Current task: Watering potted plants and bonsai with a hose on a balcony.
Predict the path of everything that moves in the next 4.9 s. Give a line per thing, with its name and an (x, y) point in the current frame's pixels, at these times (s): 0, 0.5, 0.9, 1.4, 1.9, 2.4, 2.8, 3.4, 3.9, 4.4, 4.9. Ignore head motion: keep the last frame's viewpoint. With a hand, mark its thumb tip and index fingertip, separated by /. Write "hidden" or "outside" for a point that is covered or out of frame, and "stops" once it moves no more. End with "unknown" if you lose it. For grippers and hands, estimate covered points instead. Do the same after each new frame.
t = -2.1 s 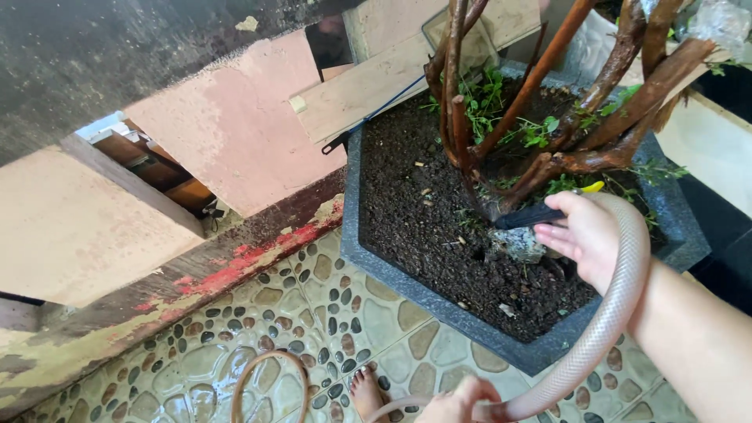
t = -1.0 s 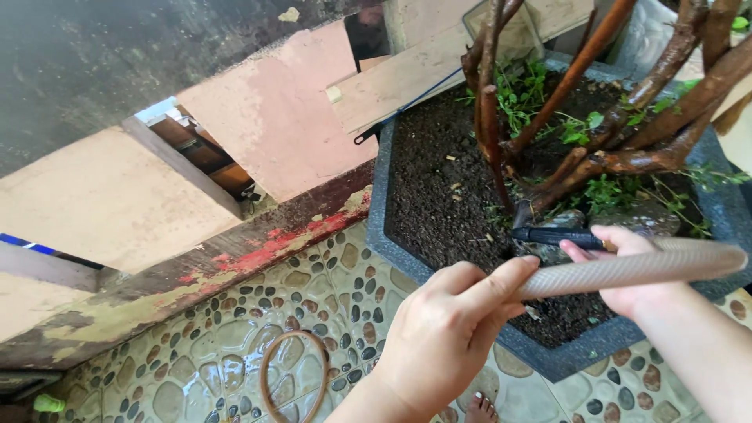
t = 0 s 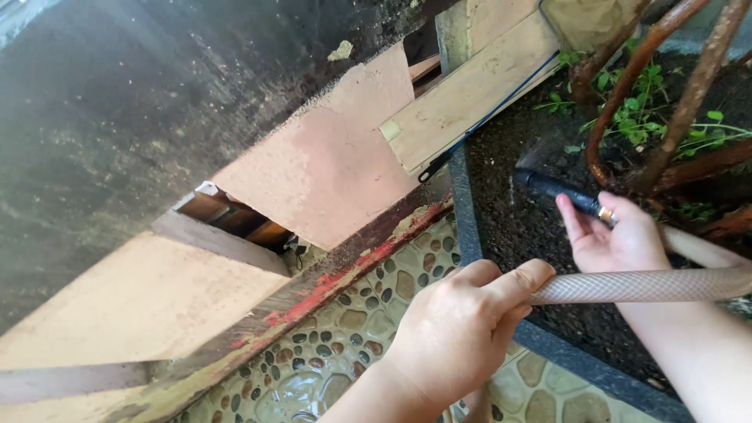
beige garden hose with black spray nozzle: (658, 286) (683, 298) outside outside outside outside (665, 276) (663, 269) outside outside outside
left hand: (527, 309)/(550, 274) (538, 320)/(565, 284) (607, 393)/(646, 354) outside outside outside (532, 292)/(553, 252) (512, 271)/(535, 232) (711, 414)/(738, 372) outside outside
right hand: (605, 194)/(590, 197) (591, 182)/(576, 187) (619, 240)/(611, 248) (748, 346)/(729, 347) outside (686, 325)/(660, 337) (602, 223)/(594, 233) (604, 225)/(599, 238) (747, 291)/(725, 295) outside outside

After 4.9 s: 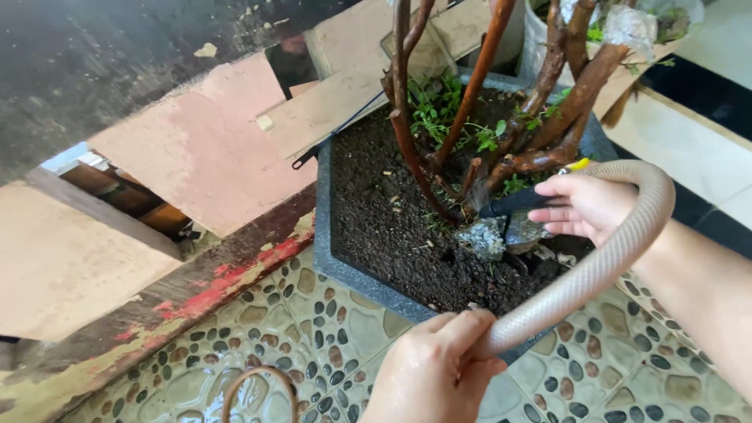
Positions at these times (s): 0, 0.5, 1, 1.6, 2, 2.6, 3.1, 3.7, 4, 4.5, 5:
beige garden hose with black spray nozzle: (617, 255) (733, 283) outside outside outside outside outside outside outside outside outside
left hand: (495, 374)/(492, 329) (616, 390)/(600, 347) outside outside outside outside outside outside outside outside outside
right hand: (542, 187)/(543, 189) (582, 188)/(580, 192) (630, 144)/(619, 152) outside outside outside outside outside outside outside outside

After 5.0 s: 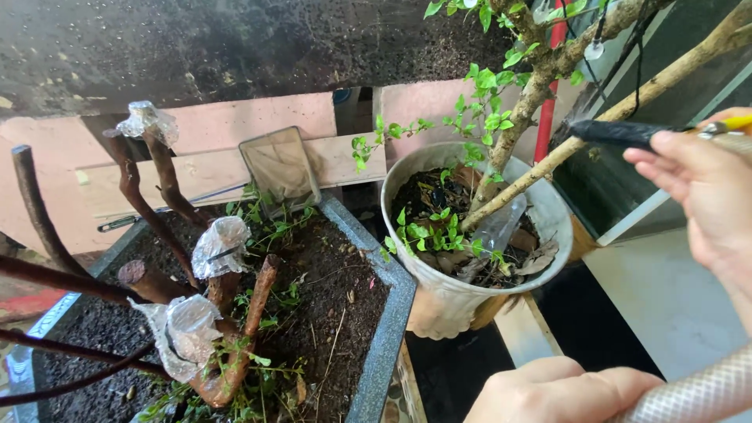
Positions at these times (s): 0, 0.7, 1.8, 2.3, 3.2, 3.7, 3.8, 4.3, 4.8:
beige garden hose with black spray nozzle: (711, 388) (630, 264) (544, 250) (526, 235) (533, 276) (526, 280) (526, 282) (529, 293) (525, 291)
left hand: (636, 422)/(652, 395) (585, 397)/(576, 345) (525, 364)/(516, 329) (507, 326)/(498, 303) (504, 353)/(491, 340) (507, 341)/(505, 330) (511, 344)/(509, 330) (538, 371)/(532, 385) (531, 375)/(519, 376)
right hand: (663, 142)/(690, 125) (549, 181)/(572, 169) (509, 185)/(503, 197) (506, 157)/(498, 164) (500, 227)/(497, 237) (491, 221)/(478, 229) (493, 219)/(479, 226) (488, 209)/(484, 223) (489, 201)/(480, 217)

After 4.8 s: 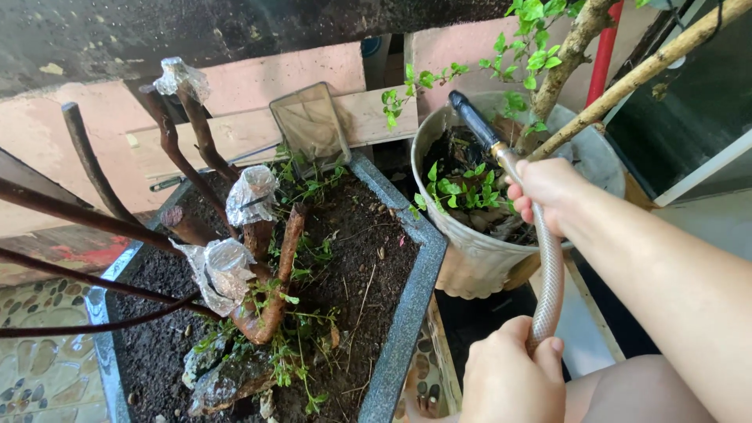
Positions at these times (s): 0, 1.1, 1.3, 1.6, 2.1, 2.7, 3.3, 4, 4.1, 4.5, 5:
beige garden hose with black spray nozzle: (551, 258) (544, 227) (545, 229) (546, 237) (543, 234) (547, 244) (538, 264) (616, 340) (624, 345) (624, 363) (701, 364)
left hand: (550, 343)/(538, 344) (547, 302)/(546, 293) (542, 316)/(546, 315) (536, 323)/(540, 320) (532, 322)/(536, 335) (536, 340)/(539, 354) (536, 339)/(534, 366) outside outside outside outside
right hand: (518, 165)/(507, 182) (523, 104)/(512, 135) (527, 125)/(514, 151) (530, 133)/(516, 157) (524, 136)/(512, 159) (524, 152)/(508, 175) (513, 178)/(500, 199) (571, 241)/(558, 264) (578, 249)/(565, 272) (574, 258)/(565, 284) (636, 242)/(626, 269)

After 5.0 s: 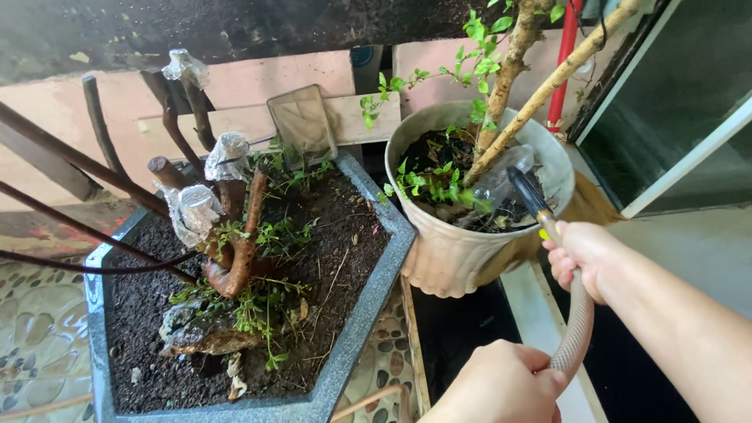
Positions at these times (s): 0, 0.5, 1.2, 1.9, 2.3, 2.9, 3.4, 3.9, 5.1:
beige garden hose with black spray nozzle: (580, 311) (520, 278) (500, 168) (461, 91) (481, 87) (494, 163) (485, 223) (500, 263) (522, 312)
left hand: (564, 381)/(557, 389) (515, 367)/(517, 379) (496, 263)/(493, 264) (471, 197)/(469, 193) (483, 184)/(477, 176) (494, 250)/(489, 246) (483, 296)/(485, 304) (492, 332)/(495, 350) (508, 384)/(504, 390)
right hand: (557, 223)/(547, 245) (493, 188)/(483, 213) (491, 43)/(474, 77) outside outside (476, 38)/(461, 70) (467, 147)/(458, 168) (481, 196)/(473, 213) (496, 252)/(490, 268)

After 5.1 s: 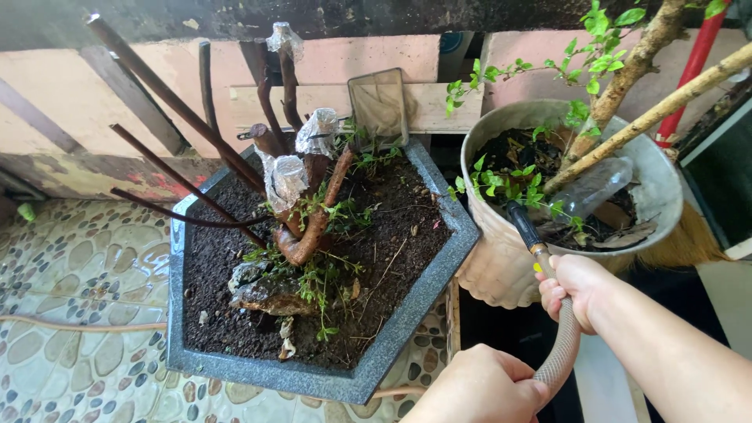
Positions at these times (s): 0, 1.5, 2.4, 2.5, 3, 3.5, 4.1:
beige garden hose with black spray nozzle: (569, 325) (565, 309) (570, 320) (567, 308) (557, 232) (553, 216) (568, 254)
left hand: (543, 392)/(536, 397) (552, 357)/(539, 362) (555, 382)/(543, 384) (553, 373)/(543, 377) (539, 279)/(535, 287) (538, 258)/(536, 250) (557, 303)/(550, 304)
right hand: (549, 260)/(539, 276) (540, 259)/(540, 262) (546, 254)/(544, 263) (547, 244)/(544, 254) (546, 183)/(541, 191) (540, 175)/(536, 179) (551, 199)/(548, 209)

